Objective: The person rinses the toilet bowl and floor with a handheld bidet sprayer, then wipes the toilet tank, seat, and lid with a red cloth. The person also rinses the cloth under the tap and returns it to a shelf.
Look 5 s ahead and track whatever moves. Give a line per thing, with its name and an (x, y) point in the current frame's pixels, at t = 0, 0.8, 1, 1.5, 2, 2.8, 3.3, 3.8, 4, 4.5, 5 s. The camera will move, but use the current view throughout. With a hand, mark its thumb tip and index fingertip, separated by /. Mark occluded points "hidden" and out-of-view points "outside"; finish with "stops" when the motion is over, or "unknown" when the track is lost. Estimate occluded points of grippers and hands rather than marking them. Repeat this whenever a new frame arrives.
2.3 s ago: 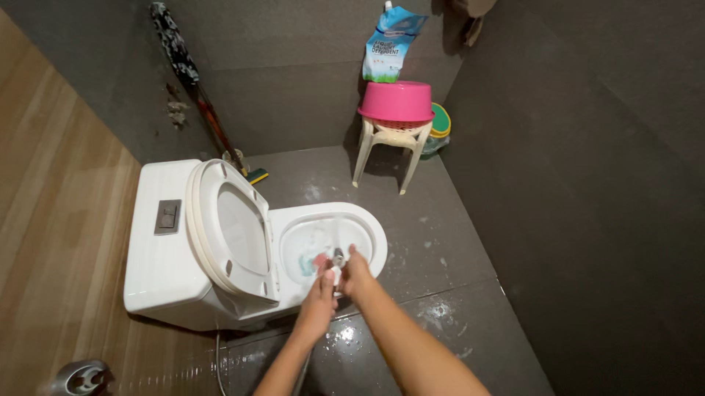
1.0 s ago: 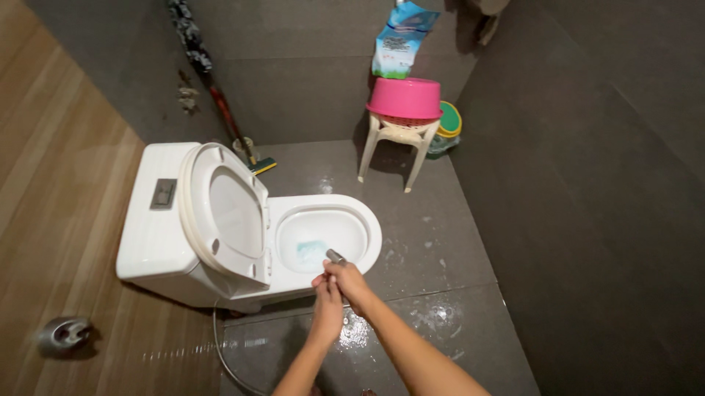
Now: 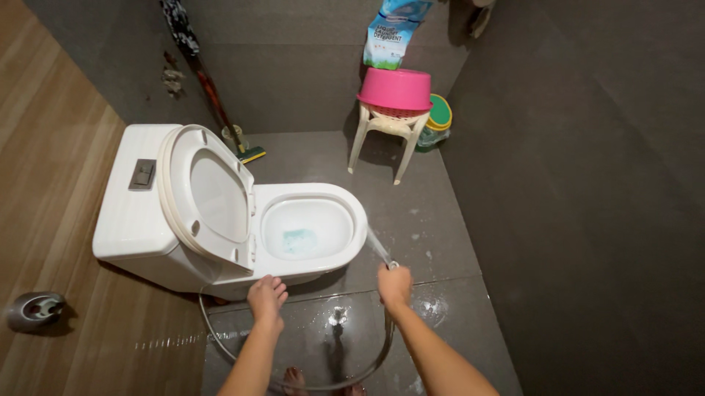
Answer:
chrome handheld bidet sprayer with hose: (392, 275) (330, 312) (344, 306) (334, 300) (392, 293) (377, 258) (349, 251) (314, 248) (330, 236) (415, 241) (435, 247)
left hand: (269, 277)/(272, 274) (263, 317)/(262, 306) (264, 319)/(262, 308) (270, 306)/(270, 295) (285, 297)/(286, 287) (286, 264)/(287, 256) (266, 257)/(270, 250) (266, 253)/(270, 246) (268, 253)/(272, 247) (293, 247)/(295, 243) (325, 247)/(328, 241)
right hand: (383, 265)/(383, 280) (320, 310)/(321, 320) (332, 302)/(333, 313) (318, 298)/(321, 308) (379, 283)/(380, 297) (364, 251)/(363, 263) (336, 248)/(336, 256) (303, 248)/(308, 250) (318, 232)/(324, 231) (403, 230)/(403, 245) (426, 241)/(429, 245)

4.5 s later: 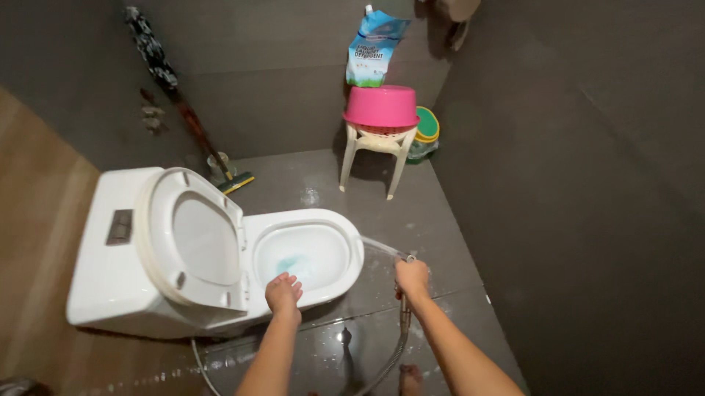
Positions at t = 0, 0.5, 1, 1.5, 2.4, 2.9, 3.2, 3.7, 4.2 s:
chrome handheld bidet sprayer with hose: (410, 268) (432, 271) (428, 268) (348, 276) (317, 235) (303, 234) (320, 229) (347, 237) (317, 251)
left hand: (285, 281)/(287, 275) (317, 277)/(320, 271) (314, 287)/(312, 278) (281, 268)/(280, 261) (265, 241)/(269, 237) (268, 236)/(272, 234) (270, 237)/(274, 234) (277, 241)/(282, 239) (265, 255)/(269, 252)
right hand: (397, 258)/(398, 274) (422, 264)/(425, 269) (418, 263)/(418, 268) (344, 282)/(346, 289) (310, 234)/(315, 237) (297, 234)/(302, 237) (314, 228)/(319, 229) (339, 234)/(344, 241) (307, 252)/(312, 257)

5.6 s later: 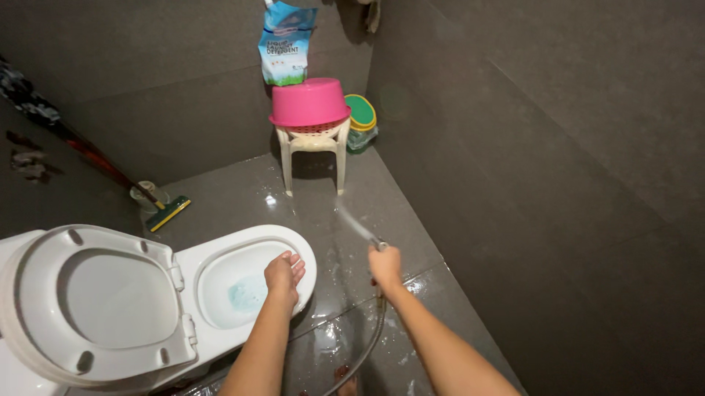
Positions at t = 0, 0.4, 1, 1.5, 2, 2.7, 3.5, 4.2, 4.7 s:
chrome handheld bidet sprayer with hose: (381, 253) (356, 256) (350, 273) (352, 296) (367, 296) (378, 306) (393, 323) (386, 323) (356, 318)
left hand: (286, 256)/(291, 253) (286, 261)/(290, 258) (278, 266)/(283, 262) (285, 264)/(292, 262) (287, 265)/(293, 263) (293, 265)/(300, 263) stops
right hand: (370, 244)/(369, 254) (344, 249)/(344, 262) (340, 268)/(342, 275) (343, 291)/(342, 302) (358, 292)/(361, 301) (371, 296)/(367, 309) (388, 317)/(385, 321) (380, 312)/(377, 320) (346, 297)/(349, 309)

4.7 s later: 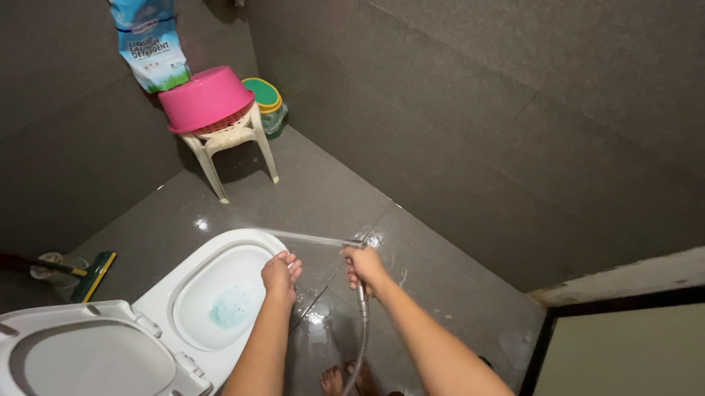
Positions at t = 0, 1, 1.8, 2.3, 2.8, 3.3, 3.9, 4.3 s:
chrome handheld bidet sprayer with hose: (360, 265) (411, 264) (407, 268) (390, 256) (385, 232) (340, 200) (218, 223) (161, 260)
left hand: (284, 256)/(287, 253) (290, 255)/(294, 252) (281, 258)/(286, 255) (261, 258)/(265, 254) (266, 249)/(269, 245) (257, 265)/(256, 261) (192, 269)/(194, 265) (138, 328)/(142, 320)
right hand: (343, 254)/(351, 261) (405, 261)/(400, 265) (401, 264)/(401, 270) (381, 250)/(377, 257) (382, 221)/(379, 224) (329, 196)/(331, 200) (213, 235)/(214, 238) (158, 271)/(172, 271)

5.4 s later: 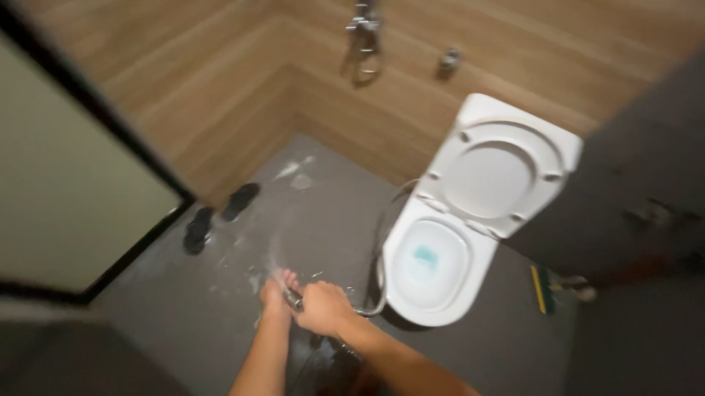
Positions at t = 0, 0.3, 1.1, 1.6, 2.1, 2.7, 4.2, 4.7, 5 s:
chrome handheld bidet sprayer with hose: (300, 303) (251, 342) (288, 337) (309, 363) (317, 359) (322, 371) (399, 322) (334, 326) (295, 311)
left hand: (277, 271)/(283, 268) (211, 309)/(218, 303) (233, 319)/(239, 311) (241, 339)/(246, 332) (247, 344)/(249, 335) (246, 345)/(250, 335) (272, 318)/(274, 309) (263, 301)/(268, 293) (248, 274)/(254, 269)
right hand: (291, 308)/(303, 305) (250, 352)/(259, 349) (288, 347)/(293, 341) (314, 374)/(317, 367) (325, 370)/(325, 365) (334, 380)/(327, 372) (389, 332)/(391, 329) (339, 338)/(342, 331) (299, 322)/(306, 315)

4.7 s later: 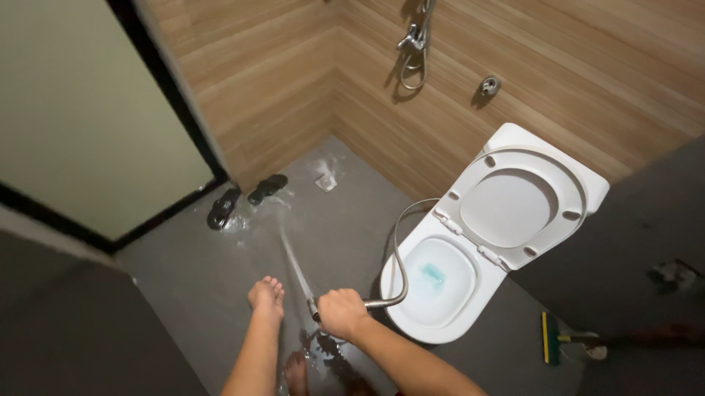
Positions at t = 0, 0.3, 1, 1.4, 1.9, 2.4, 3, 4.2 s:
chrome handheld bidet sprayer with hose: (324, 311) (292, 290) (286, 262) (329, 269) (368, 247) (374, 188) (437, 214) (429, 225)
left hand: (265, 280)/(271, 274) (257, 252)/(263, 249) (272, 229)/(278, 228) (291, 231)/(298, 230) (316, 213)/(322, 214) (373, 180)/(379, 182) (431, 200)/(423, 204) (428, 215)/(423, 229)
right hand: (326, 323)/(331, 318) (293, 300)/(300, 295) (284, 269)/(291, 268) (326, 273)/(332, 276) (359, 248)/(364, 250) (365, 181)/(369, 194) (453, 217)/(439, 207) (444, 235)/(434, 221)

